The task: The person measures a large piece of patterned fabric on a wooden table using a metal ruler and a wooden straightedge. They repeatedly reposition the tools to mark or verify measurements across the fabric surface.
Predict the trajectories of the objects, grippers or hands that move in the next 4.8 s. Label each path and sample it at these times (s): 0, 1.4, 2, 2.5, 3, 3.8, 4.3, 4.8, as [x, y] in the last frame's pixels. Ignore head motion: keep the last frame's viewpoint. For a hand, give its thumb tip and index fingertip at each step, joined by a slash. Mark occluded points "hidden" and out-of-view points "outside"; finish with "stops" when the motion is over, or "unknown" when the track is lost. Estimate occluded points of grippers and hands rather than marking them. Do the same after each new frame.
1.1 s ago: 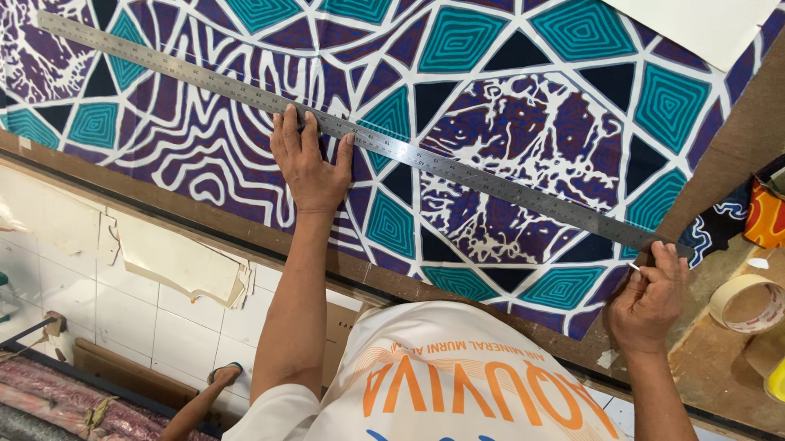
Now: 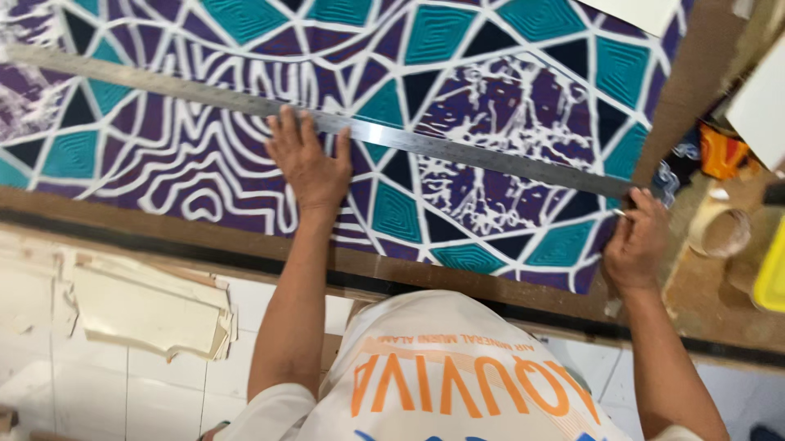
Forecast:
long metal ruler: [343, 126] [377, 124] [382, 126] [381, 128] [361, 134] [334, 125] [306, 129] [271, 126]
small white tailor's chalk: [619, 212] [635, 212] [655, 214] [651, 216] [645, 213] [528, 131] hidden hidden
left hand: [344, 132]/[307, 114] [348, 128]/[308, 110] [341, 139]/[304, 118] [344, 141]/[308, 116] [347, 136]/[305, 119] [244, 114]/[200, 104] [252, 125]/[210, 112] [253, 124]/[211, 112]
right hand: [625, 214]/[627, 211] [641, 214]/[642, 206] [652, 213]/[659, 208] [647, 215]/[653, 209] [638, 212]/[645, 209] [523, 138]/[535, 126] [217, 96]/[210, 93] [192, 95]/[192, 92]

